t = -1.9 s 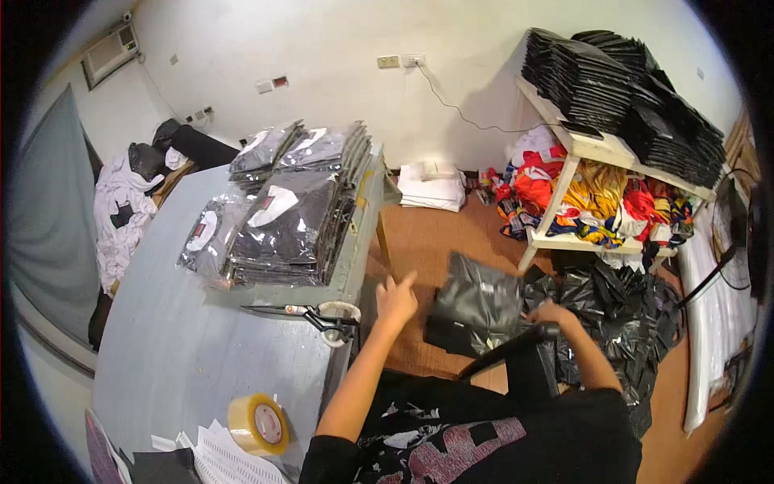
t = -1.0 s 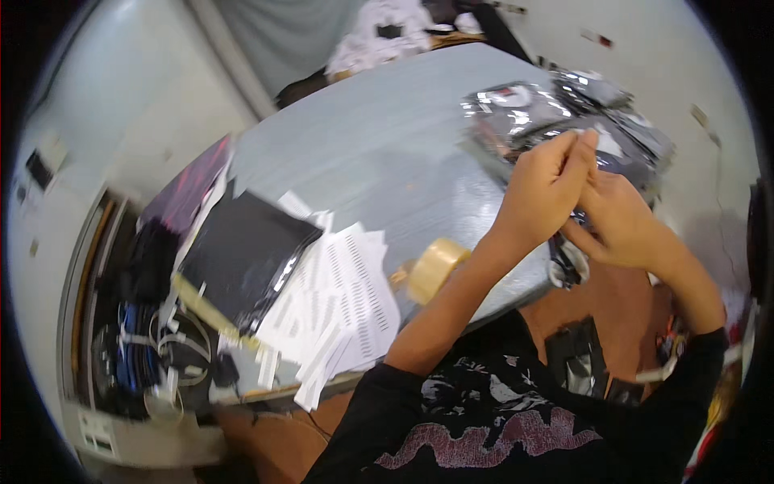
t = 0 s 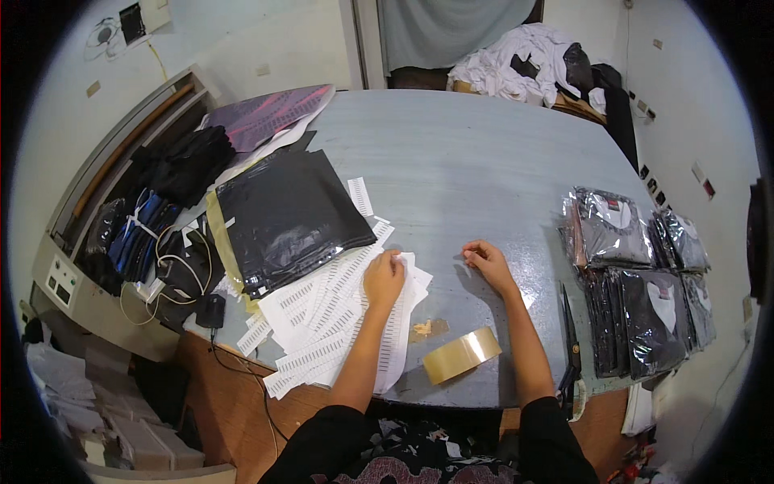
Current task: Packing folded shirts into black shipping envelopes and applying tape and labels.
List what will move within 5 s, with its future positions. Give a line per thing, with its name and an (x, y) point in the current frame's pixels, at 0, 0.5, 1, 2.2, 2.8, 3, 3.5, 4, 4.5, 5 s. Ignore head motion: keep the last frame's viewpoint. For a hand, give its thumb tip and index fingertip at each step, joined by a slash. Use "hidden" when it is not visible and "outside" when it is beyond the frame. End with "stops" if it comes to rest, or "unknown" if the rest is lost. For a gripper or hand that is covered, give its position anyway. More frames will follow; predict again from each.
black shipping envelope: (294, 218) (294, 218) (293, 215) (293, 214) (313, 193) (372, 175) (485, 199) (485, 209) (498, 213) (491, 216)
left hand: (397, 261)/(397, 255) (362, 243)/(355, 228) (368, 246)/(362, 238) (363, 239)/(358, 240) (371, 169)/(365, 170) (444, 181)/(437, 185) (497, 264)/(499, 256) (453, 251)/(448, 238) (450, 252)/(444, 234) (433, 248)/(420, 232)
right hand: (468, 253)/(465, 251) (479, 245)/(474, 247) (481, 250)/(477, 251) (481, 250)/(476, 251) (477, 244)/(471, 250) (488, 237)/(478, 238) (515, 252)/(530, 238) (541, 254)/(542, 250) (539, 266)/(539, 261) (541, 265)/(545, 258)

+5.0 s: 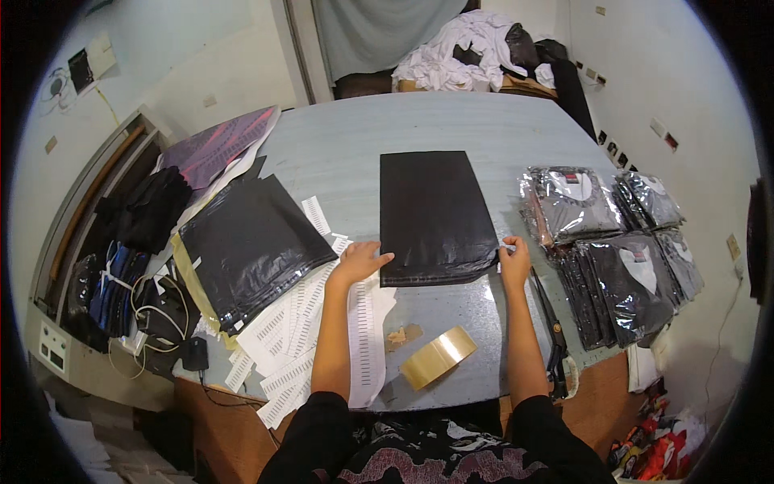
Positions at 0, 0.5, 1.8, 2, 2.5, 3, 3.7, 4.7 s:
black shipping envelope: (435, 218) (454, 212) (422, 206) (422, 206) (422, 206) (422, 206) (422, 206) (439, 196)
folded gray shirt in clear plastic: (573, 202) (573, 202) (578, 195) (539, 163) (490, 211) (517, 229) (516, 244) (509, 259)
left hand: (392, 254)/(377, 240) (400, 272)/(390, 252) (413, 254)/(410, 242) (413, 249)/(410, 238) (408, 255)/(412, 218) (472, 279)/(497, 242) (487, 245)/(498, 242) (429, 255)/(440, 243)
right hand: (505, 248)/(508, 241) (498, 248)/(502, 243) (561, 205)/(564, 199) (546, 168)/(548, 164) (556, 168)/(549, 154) (558, 188)/(550, 167) (538, 224)/(527, 223) (562, 254)/(536, 247)

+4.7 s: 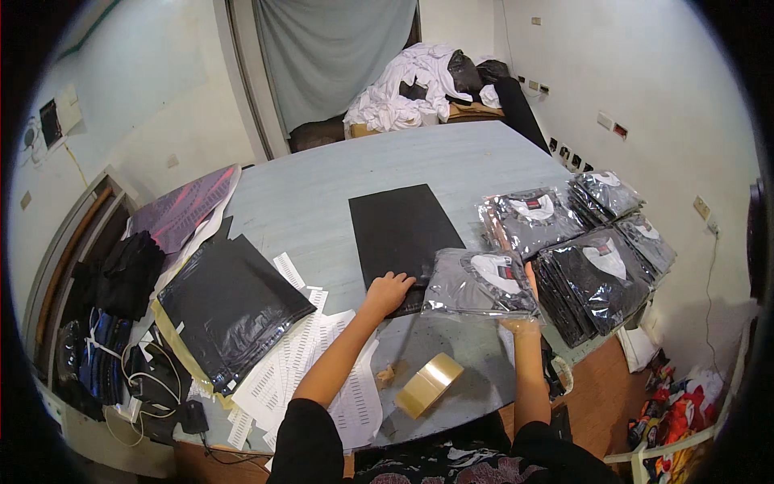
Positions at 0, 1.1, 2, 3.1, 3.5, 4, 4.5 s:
folded gray shirt in clear plastic: (480, 283) (442, 303) (443, 295) (419, 290) (414, 292) hidden hidden
left hand: (405, 293)/(412, 280) (382, 289)/(383, 282) (373, 288)/(374, 283) (416, 332)/(419, 317) (413, 314)/(415, 296) (423, 318)/(421, 296) (428, 320)/(425, 298)
right hand: (530, 268)/(504, 266) (489, 285)/(470, 286) (463, 292)/(453, 289) (447, 285)/(432, 277) (426, 303)/(417, 294) (421, 255)/(416, 249) (445, 287)/(438, 284)

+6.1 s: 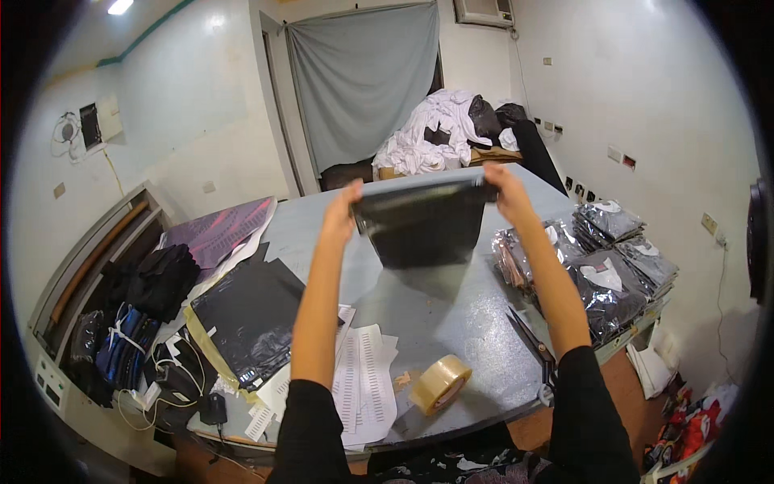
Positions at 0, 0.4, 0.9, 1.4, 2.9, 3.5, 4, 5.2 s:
black shipping envelope: (423, 224) (420, 237) (421, 252) (425, 308) (448, 352) stops
roll of clear packing tape: (441, 385) (441, 385) (441, 385) (441, 385) (351, 336) stops
left hand: (352, 198)/(356, 188) (336, 140)/(346, 130) (362, 263)/(371, 261) (382, 357)/(378, 357) (349, 341)/(342, 327) (331, 319)/(327, 288) (406, 287)/(427, 279) (393, 292)/(414, 283)
right hand: (480, 178)/(476, 169) (472, 120)/(468, 112) (480, 244)/(476, 243) (489, 343)/(488, 343) (527, 360)/(530, 342) (452, 256)/(437, 257) (471, 277)/(447, 275) (489, 274)/(463, 274)

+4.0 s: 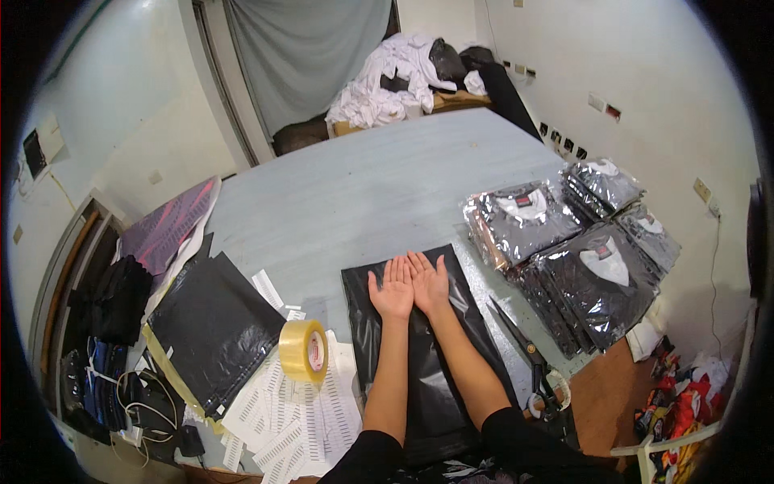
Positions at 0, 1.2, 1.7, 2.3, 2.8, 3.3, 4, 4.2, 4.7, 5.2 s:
black shipping envelope: (423, 348) (423, 348) (425, 353) (426, 349) (420, 356) (425, 353) (425, 351) (425, 354) (416, 323) (415, 321)
left hand: (368, 272)/(392, 257) (353, 279)/(377, 263) (346, 279)/(347, 269) (436, 317)/(427, 295) (422, 328)/(413, 302) (389, 362)/(375, 337) (372, 428)/(385, 407) (370, 433)/(388, 411) (374, 398)/(365, 383) (361, 392)/(360, 397)
right hand: (445, 253)/(416, 250) (466, 249)/(435, 248) (454, 256)/(447, 250) (500, 331)/(501, 314) (423, 325)/(426, 294) (482, 366)/(479, 343) (523, 408)/(507, 395) (510, 396)/(504, 386) (504, 328)/(504, 312) (503, 369)/(498, 338)

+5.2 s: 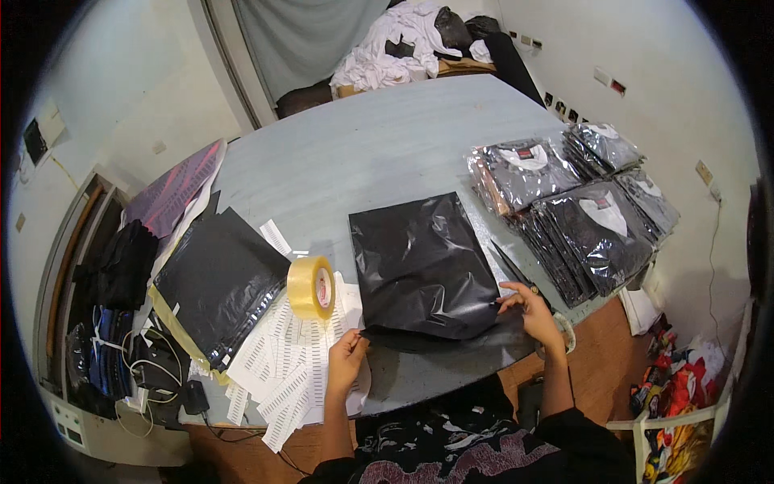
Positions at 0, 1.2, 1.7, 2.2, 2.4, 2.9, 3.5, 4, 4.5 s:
black shipping envelope: (421, 269) (424, 274) (422, 274) (423, 274) (424, 273) (422, 268) (443, 310) stops
left hand: (368, 337)/(366, 344) (367, 328)/(362, 322) (431, 333)/(423, 309) (415, 336)/(415, 313) (411, 340)/(413, 320) (384, 343)/(389, 326) (373, 320)/(373, 324) (384, 301)/(378, 302) (419, 308)/(428, 298)
right hand: (507, 319)/(502, 287) (501, 303)/(499, 295) (500, 304)/(496, 297) (504, 316)/(494, 303) (499, 331)/(488, 318) (504, 310)/(502, 301) (524, 292)/(531, 286) (505, 283)/(506, 281) (502, 283)/(502, 280)

